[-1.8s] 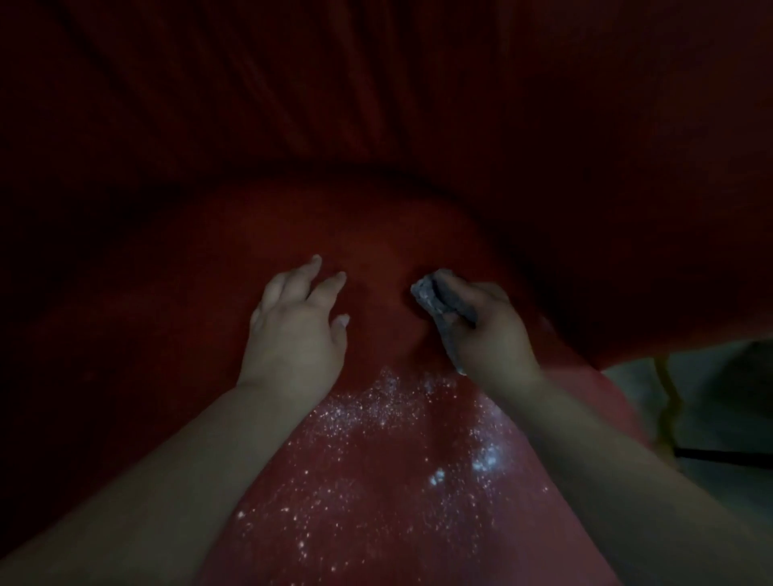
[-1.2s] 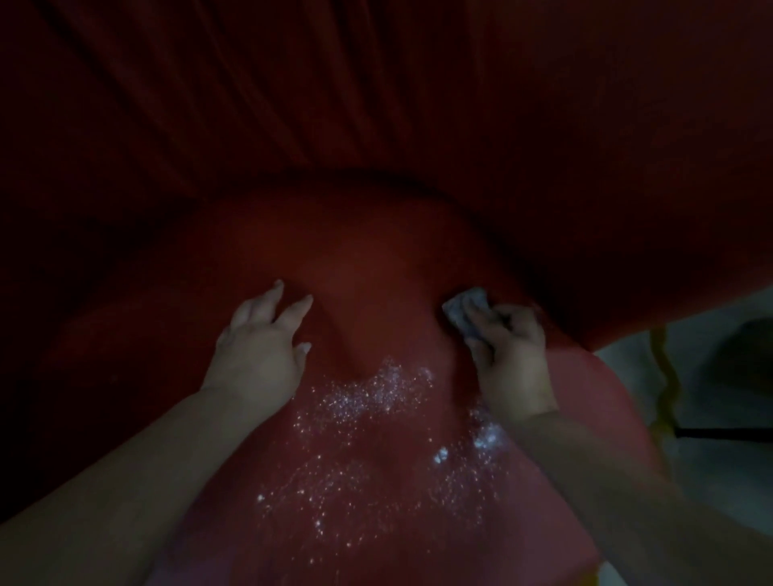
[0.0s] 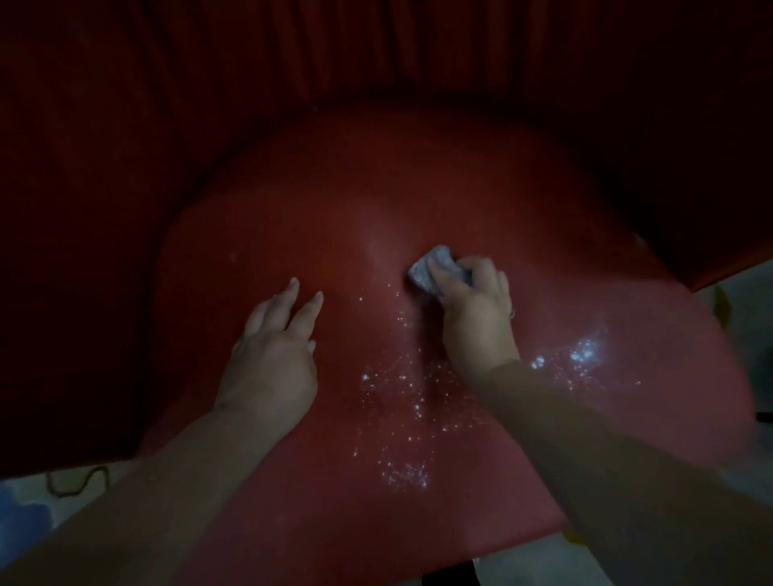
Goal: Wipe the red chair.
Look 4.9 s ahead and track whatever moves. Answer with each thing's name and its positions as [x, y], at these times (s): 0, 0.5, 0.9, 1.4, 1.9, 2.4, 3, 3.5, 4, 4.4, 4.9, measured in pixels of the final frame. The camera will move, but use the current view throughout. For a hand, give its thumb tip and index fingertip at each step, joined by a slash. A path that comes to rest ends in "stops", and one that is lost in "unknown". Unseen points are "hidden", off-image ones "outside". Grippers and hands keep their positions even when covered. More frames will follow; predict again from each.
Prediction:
folded gray cloth: [436, 272] [386, 298] [365, 292] [358, 339] [395, 379] [408, 388] [333, 381] [403, 466] [434, 404] [416, 422] [483, 425]
left hand: [306, 340]/[313, 288] [316, 355]/[313, 295] [314, 357]/[308, 294] [312, 357]/[296, 294] [312, 382]/[305, 324] [305, 401]/[305, 345] [300, 422]/[302, 366] [306, 432]/[303, 375] [298, 435]/[298, 378] [294, 427]/[277, 371] [406, 395]/[403, 338]
right hand: [421, 293]/[418, 284] [368, 332]/[378, 319] [350, 316]/[359, 303] [339, 371]/[348, 355] [395, 401]/[379, 376] [417, 406]/[393, 384] [340, 393]/[324, 371] [431, 487]/[403, 452] [445, 443]/[428, 397] [431, 456]/[413, 412] [503, 451]/[477, 415]

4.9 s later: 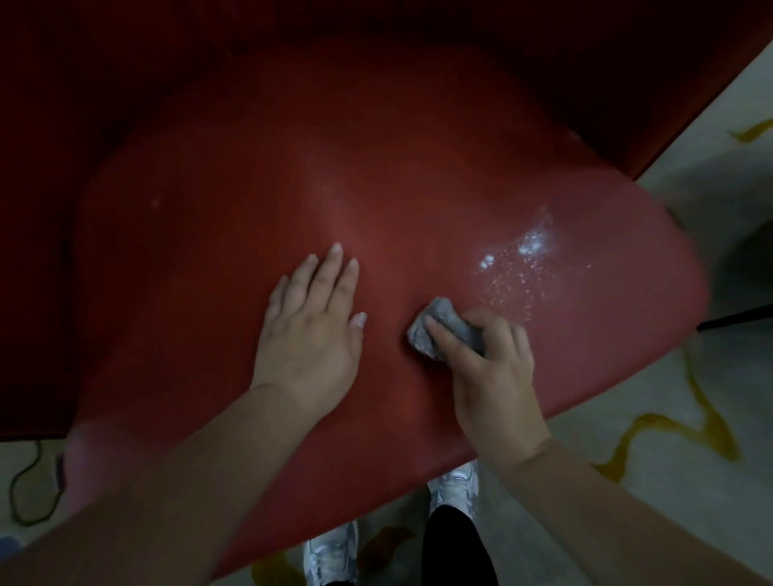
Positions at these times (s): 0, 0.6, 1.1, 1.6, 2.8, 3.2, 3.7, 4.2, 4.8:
folded gray cloth: [440, 330] [519, 231] [483, 265] [527, 227] [528, 193] [516, 186] [516, 212] [524, 173] [480, 196]
left hand: [358, 313]/[346, 257] [423, 236]/[406, 191] [417, 240]/[402, 198] [413, 244]/[400, 202] stops
right hand: [464, 352]/[432, 319] [531, 258]/[509, 222] [505, 280]/[477, 251] [540, 250]/[522, 215] [517, 185]/[535, 154] [509, 195]/[516, 154] [520, 242]/[499, 206] [535, 188]/[533, 150] [486, 213]/[482, 181]

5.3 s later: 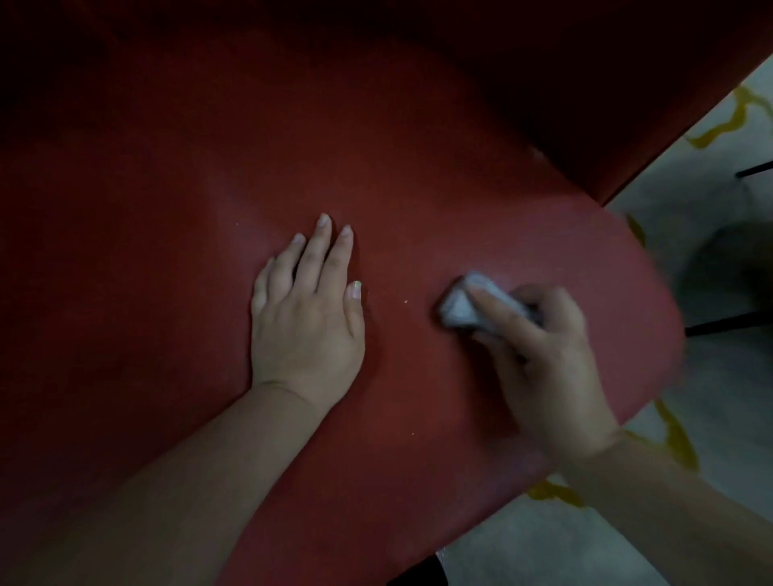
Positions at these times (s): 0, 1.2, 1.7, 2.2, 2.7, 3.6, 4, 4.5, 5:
folded gray cloth: [476, 304] [315, 382] [370, 384] [298, 321] [218, 213] [531, 139] [541, 155] [575, 237] [583, 227]
left hand: [353, 282]/[339, 230] [194, 371]/[185, 306] [190, 375]/[183, 307] [128, 358]/[117, 299] [145, 351]/[129, 290] [393, 225]/[377, 171] [390, 230]/[376, 174] [391, 227]/[377, 170] [372, 267]/[369, 210]
right hand: [483, 322]/[473, 281] [318, 414]/[304, 381] [355, 414]/[374, 390] [289, 338]/[317, 332] [217, 251]/[216, 232] [535, 150]/[548, 128] [538, 171]/[565, 139] [566, 254]/[582, 222] [579, 255]/[587, 220]

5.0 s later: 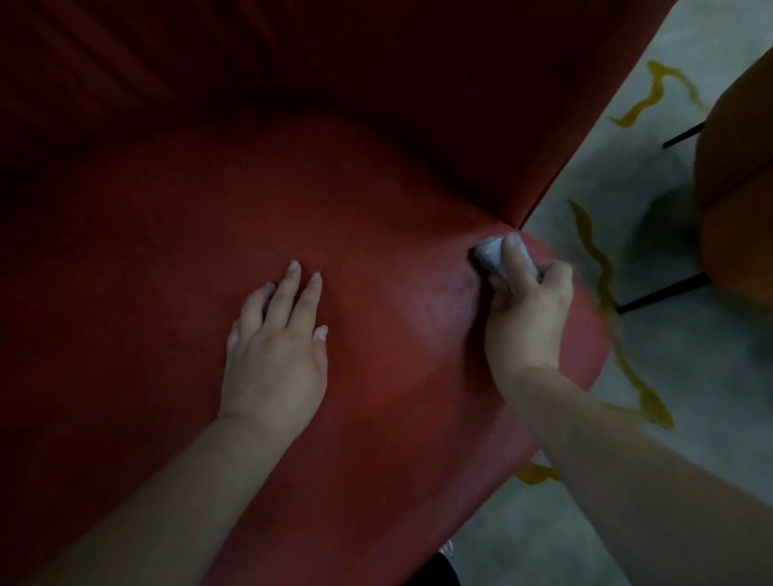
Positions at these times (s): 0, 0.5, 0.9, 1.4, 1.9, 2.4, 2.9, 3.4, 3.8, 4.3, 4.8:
folded gray cloth: [500, 257] [394, 426] outside hidden hidden hidden hidden hidden hidden hidden hidden
left hand: [321, 330]/[311, 278] [218, 520]/[217, 442] unknown
right hand: [501, 282]/[503, 250] [404, 451]/[403, 408] outside/[313, 487] unknown

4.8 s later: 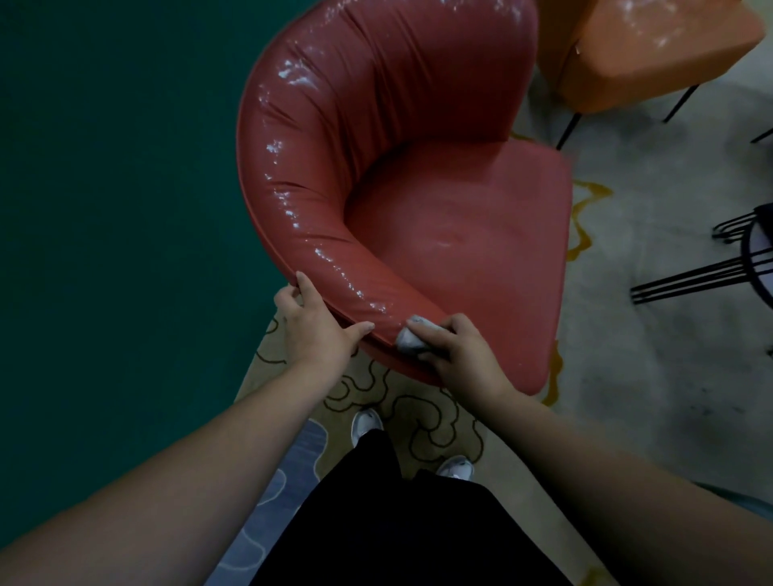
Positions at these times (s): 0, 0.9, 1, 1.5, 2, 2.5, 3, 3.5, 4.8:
folded gray cloth: [417, 337] [391, 313] [408, 323] [392, 310] [370, 295] [344, 273] [323, 257] [322, 249] [285, 194]
left hand: [372, 318]/[295, 267] [351, 304]/[273, 257] [349, 303]/[273, 256] [332, 292]/[267, 244] [300, 278]/[260, 238] [271, 234]/[236, 180] [265, 224]/[235, 164] [259, 200]/[229, 144] [260, 207]/[235, 142]
right hand: [425, 354]/[413, 319] [395, 327]/[384, 299] [414, 342]/[400, 309] [400, 328]/[382, 298] [376, 305]/[362, 281] [352, 293]/[335, 263] [325, 278]/[317, 245] [326, 268]/[314, 239] [291, 209]/[280, 181]

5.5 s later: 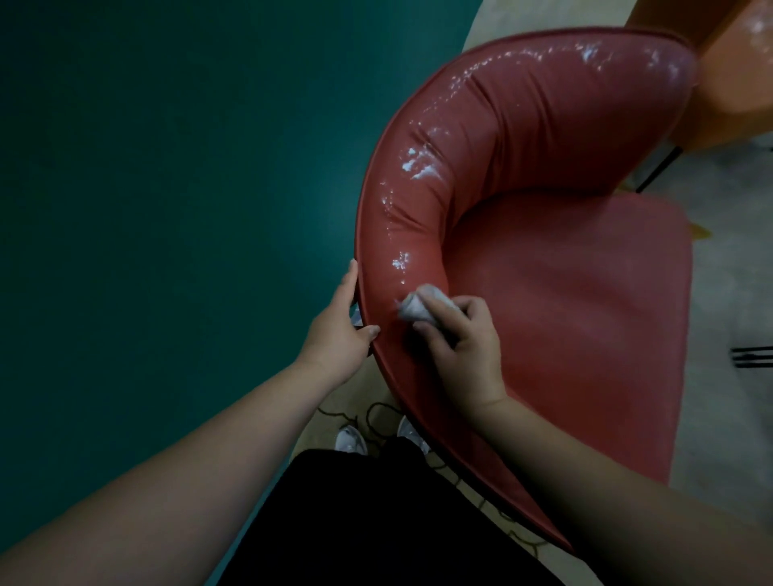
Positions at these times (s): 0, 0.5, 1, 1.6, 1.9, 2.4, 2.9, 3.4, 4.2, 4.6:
folded gray cloth: [424, 306] [408, 286] [397, 283] [404, 210] [431, 207] [444, 160] [427, 150] [428, 126] [417, 147] [414, 163]
left hand: [377, 329]/[355, 252] [362, 294]/[352, 234] [362, 276]/[356, 216] [360, 234]/[361, 189] [357, 208]/[358, 187] [360, 209]/[357, 188] stops
right hand: [421, 323]/[426, 285] [413, 299]/[408, 265] [402, 294]/[396, 264] [404, 224]/[411, 193] [428, 213]/[441, 188] [443, 159]/[459, 130] [430, 162]/[441, 128] [429, 139]/[437, 104] [419, 155]/[424, 122] [416, 175]/[421, 139]

